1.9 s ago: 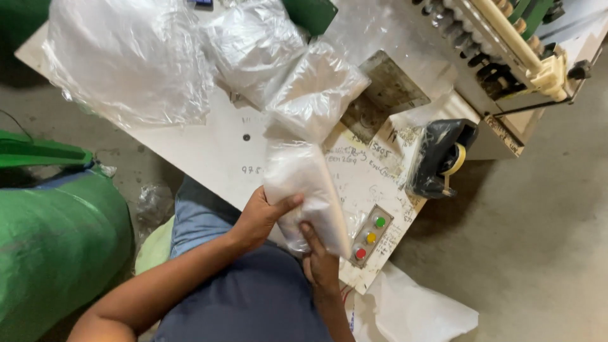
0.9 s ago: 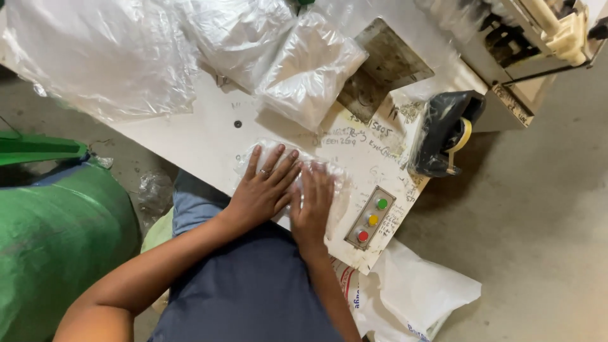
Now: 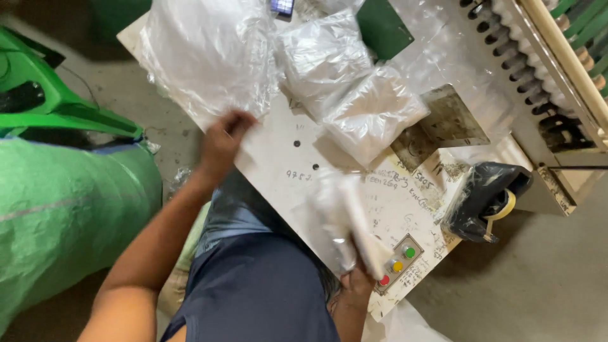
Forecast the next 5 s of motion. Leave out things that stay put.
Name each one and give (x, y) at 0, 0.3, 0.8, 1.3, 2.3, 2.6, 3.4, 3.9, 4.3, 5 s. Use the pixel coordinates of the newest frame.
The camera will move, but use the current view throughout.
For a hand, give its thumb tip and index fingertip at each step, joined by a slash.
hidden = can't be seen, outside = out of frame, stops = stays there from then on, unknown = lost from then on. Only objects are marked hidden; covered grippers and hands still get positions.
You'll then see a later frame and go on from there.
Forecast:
folded packet of clear plastic bags: (348, 223) (361, 226) (356, 224) (355, 223) (364, 219) (367, 198) (335, 221) (328, 228) (341, 203) (332, 232)
left hand: (257, 128)/(258, 132) (232, 85)/(220, 86) (250, 106)/(250, 106) (333, 192)/(330, 198) (402, 285)/(403, 279) (354, 237)/(377, 211) (345, 205)/(347, 193) (341, 212)/(349, 197) (349, 195)/(351, 186) (340, 207)/(339, 193)
right hand: (346, 240)/(351, 226) (369, 254)/(383, 244) (360, 266)/(376, 241) (365, 273)/(379, 243) (402, 249)/(394, 241) (353, 227)/(364, 206) (344, 216)/(382, 198) (345, 218)/(361, 202) (320, 215)/(336, 200) (354, 214)/(363, 208)

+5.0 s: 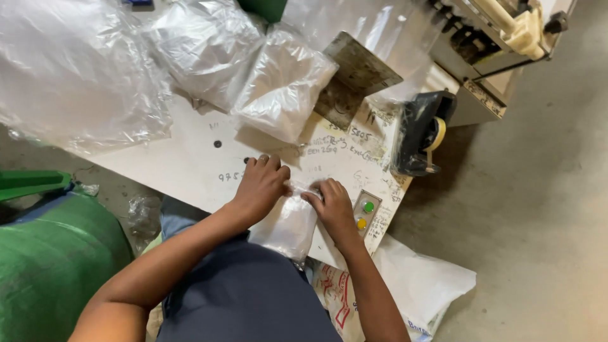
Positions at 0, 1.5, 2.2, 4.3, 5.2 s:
folded packet of clear plastic bags: (287, 220) (330, 215) (315, 140) (301, 136) (301, 136)
white sack with blue and red print: (413, 287) (413, 287) (413, 287) (415, 305) (408, 288)
left hand: (288, 193)/(281, 180) (326, 222)/(323, 220) (245, 87)/(250, 76) (377, 282)/(363, 285) (329, 278)/(332, 272)
right hand: (301, 196)/(309, 187) (338, 215)/(334, 232) (325, 143)/(331, 135) outside (373, 273)/(373, 271)

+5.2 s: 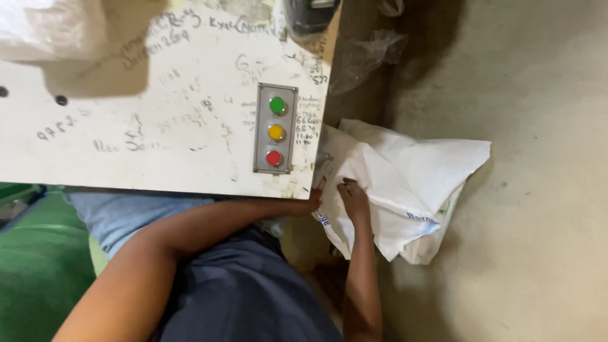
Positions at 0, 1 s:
white sack with blue and red print: (399, 190) (336, 229)
left hand: (314, 201)/(316, 193) (164, 257)/(180, 246)
right hand: (341, 186)/(345, 183) (234, 187)/(249, 165)

